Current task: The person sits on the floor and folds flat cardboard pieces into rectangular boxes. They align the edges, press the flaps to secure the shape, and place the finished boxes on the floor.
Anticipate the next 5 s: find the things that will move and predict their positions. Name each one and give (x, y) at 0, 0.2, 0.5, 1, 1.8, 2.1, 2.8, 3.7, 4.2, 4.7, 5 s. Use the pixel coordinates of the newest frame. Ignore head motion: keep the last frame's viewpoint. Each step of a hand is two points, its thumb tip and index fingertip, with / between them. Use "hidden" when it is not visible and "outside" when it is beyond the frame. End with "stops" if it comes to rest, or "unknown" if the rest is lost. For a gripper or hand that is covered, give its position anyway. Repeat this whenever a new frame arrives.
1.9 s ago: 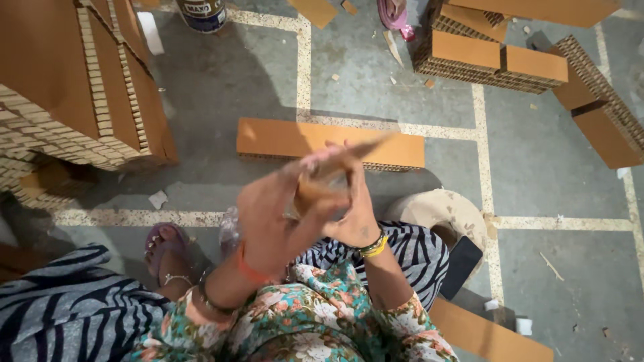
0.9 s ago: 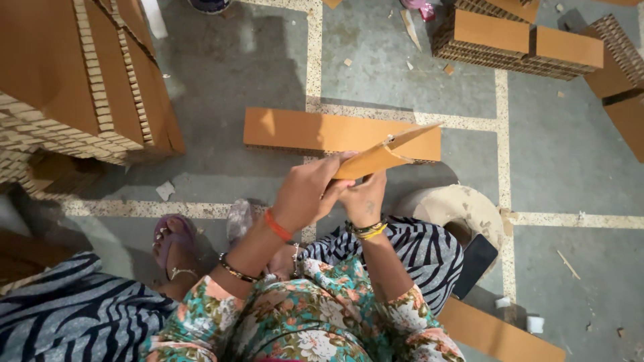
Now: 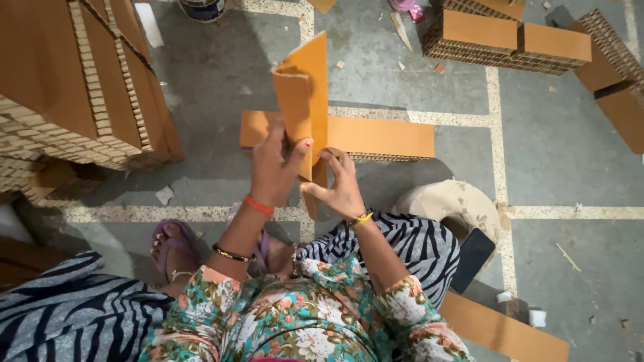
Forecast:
folded orange cardboard sheet: (305, 111) (316, 113) (324, 133) (333, 150) (323, 132) (397, 121) (327, 133) (349, 134) (352, 155) (365, 159) (357, 136)
left hand: (308, 140)/(297, 124) (317, 161)/(311, 139) (321, 184)/(317, 163) (317, 162)/(319, 146) (281, 146)/(283, 141) (331, 182)/(345, 199) (317, 191)/(297, 111) (333, 170)/(302, 132) (341, 201)/(324, 121) (347, 178)/(322, 143) (346, 171)/(317, 124)
right hand: (305, 188)/(322, 155) (310, 186)/(325, 154) (318, 188)/(326, 157) (319, 168)/(325, 155) (347, 181)/(352, 149) (363, 168)/(371, 150) (320, 186)/(328, 165) (335, 171)/(338, 159) (341, 192)/(345, 181) (356, 177)/(361, 177) (353, 167)/(359, 158)

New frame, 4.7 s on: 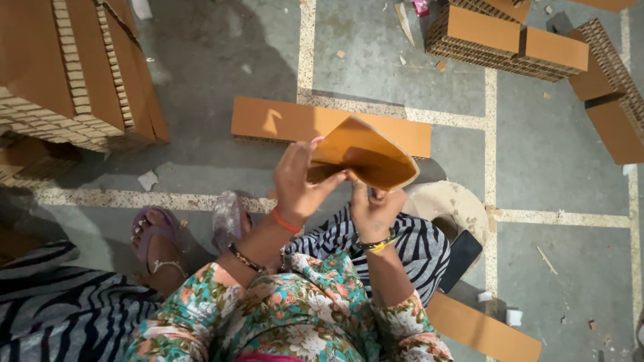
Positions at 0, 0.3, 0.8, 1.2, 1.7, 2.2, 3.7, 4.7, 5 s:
folded orange cardboard sheet: (364, 156) (357, 132) (350, 162) (355, 172) (338, 156) (345, 156) (314, 156) (324, 136) (300, 155)
left hand: (345, 174)/(321, 137) (345, 167)/(317, 117) (358, 219)/(347, 104) (369, 194)/(351, 153) (349, 174)/(331, 155) (350, 164)/(331, 149) (297, 166)/(305, 146) (298, 122)/(304, 104) (270, 177)/(274, 134)
right hand: (353, 173)/(358, 173) (351, 164)/(357, 154) (351, 201)/(369, 164) (369, 196)/(374, 194) (346, 183)/(349, 177) (343, 169)/(345, 166) (335, 178)/(336, 146) (341, 160)/(343, 143) (320, 180)/(324, 161)

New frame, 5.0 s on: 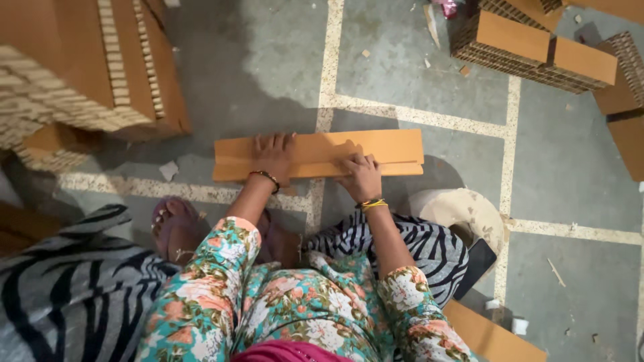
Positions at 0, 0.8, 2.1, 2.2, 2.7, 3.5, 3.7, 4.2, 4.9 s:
folded orange cardboard sheet: (318, 155) (322, 159) (319, 169) (319, 175) (316, 177) (325, 174) (316, 172) (315, 171) (321, 172)
left hand: (287, 175)/(293, 132) (304, 186)/(305, 140) (309, 191)/(303, 145) (305, 200)/(303, 153) (342, 188)/(337, 159) (323, 191)/(315, 149) (252, 160)/(249, 146) (248, 153)/(246, 148) (324, 160)/(318, 157)
right hand: (337, 181)/(342, 162) (345, 185)/(343, 162) (327, 192)/(343, 148) (326, 188)/(343, 154) (338, 170)/(343, 157) (359, 169)/(369, 149) (378, 174)/(390, 157) (383, 171)/(395, 158) (325, 163)/(329, 151)

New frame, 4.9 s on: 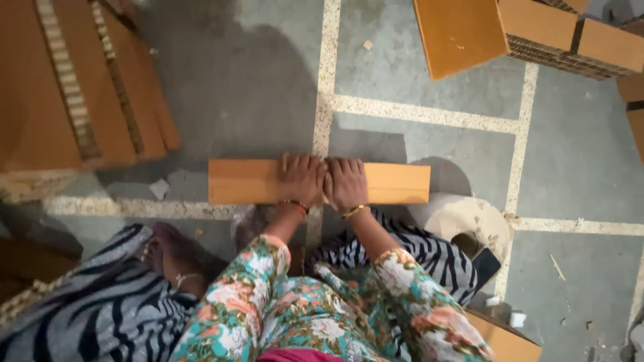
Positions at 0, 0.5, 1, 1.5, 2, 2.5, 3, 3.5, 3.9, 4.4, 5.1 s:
left hand: (323, 168)/(317, 163) (336, 168)/(324, 164) (266, 169)/(258, 158) (253, 161)/(247, 158) (266, 165)/(260, 164) (325, 162)/(319, 160) (325, 164)/(316, 158) (221, 147)/(213, 153) (218, 148)/(215, 153) (201, 166)/(207, 162) (207, 138)/(207, 151)
right hand: (324, 174)/(328, 160) (333, 169)/(331, 164) (381, 172)/(393, 153) (402, 171)/(410, 165) (373, 169)/(382, 160) (325, 163)/(327, 158) (327, 165)/(329, 158) (423, 162)/(423, 163) (430, 160)/(424, 164) (450, 163)/(423, 161) (420, 160)/(420, 167)

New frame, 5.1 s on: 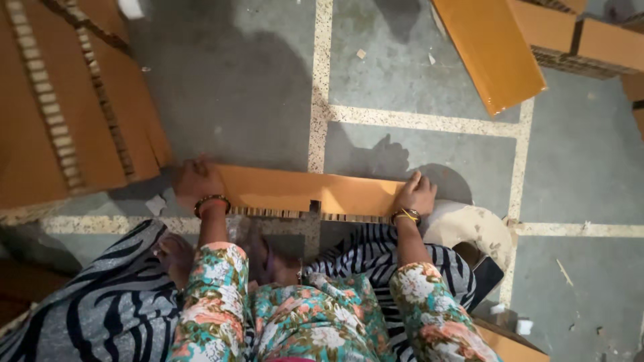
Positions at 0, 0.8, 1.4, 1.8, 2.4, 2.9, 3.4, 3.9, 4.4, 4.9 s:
left hand: (202, 156)/(203, 169) (261, 171)/(256, 167) (317, 179)/(311, 171) (317, 179)/(313, 173) (192, 158)/(191, 167) (196, 155)/(194, 162) (316, 172)/(310, 175) (320, 168)/(314, 170) (279, 165)/(276, 164) (225, 149)/(217, 155)
right hand: (417, 172)/(417, 179) (362, 171)/(364, 171) (324, 170)/(328, 172) (328, 170)/(329, 171) (412, 175)/(412, 173) (411, 174)/(411, 174) (327, 174)/(332, 172) (323, 169)/(325, 169) (332, 175)/(330, 171) (396, 170)/(397, 172)

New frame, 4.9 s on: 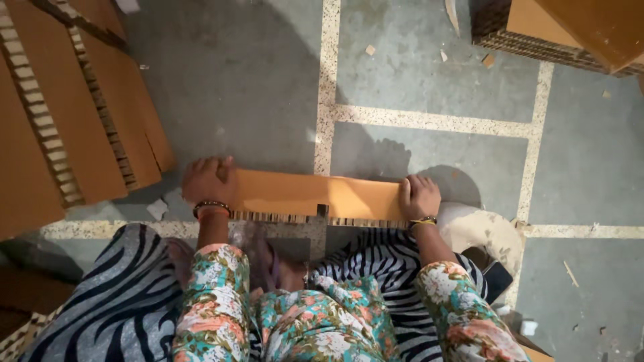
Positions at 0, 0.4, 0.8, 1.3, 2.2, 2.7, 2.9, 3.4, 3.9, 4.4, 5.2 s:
left hand: (228, 159)/(220, 164) (227, 164)/(220, 171) (307, 179)/(294, 181) (321, 179)/(315, 180) (219, 170)/(217, 168) (216, 167)/(209, 164) (211, 160)/(204, 155) (218, 167)/(207, 165) (209, 170)/(203, 170) (269, 178)/(260, 176) (324, 182)/(316, 179)
right hand: (405, 179)/(406, 181) (405, 184)/(406, 185) (329, 189)/(340, 182) (325, 181)/(327, 179) (411, 184)/(410, 184) (426, 176)/(429, 173) (431, 172)/(429, 178) (415, 183)/(421, 183) (418, 183)/(419, 190) (367, 187)/(374, 183) (324, 184)/(324, 179)

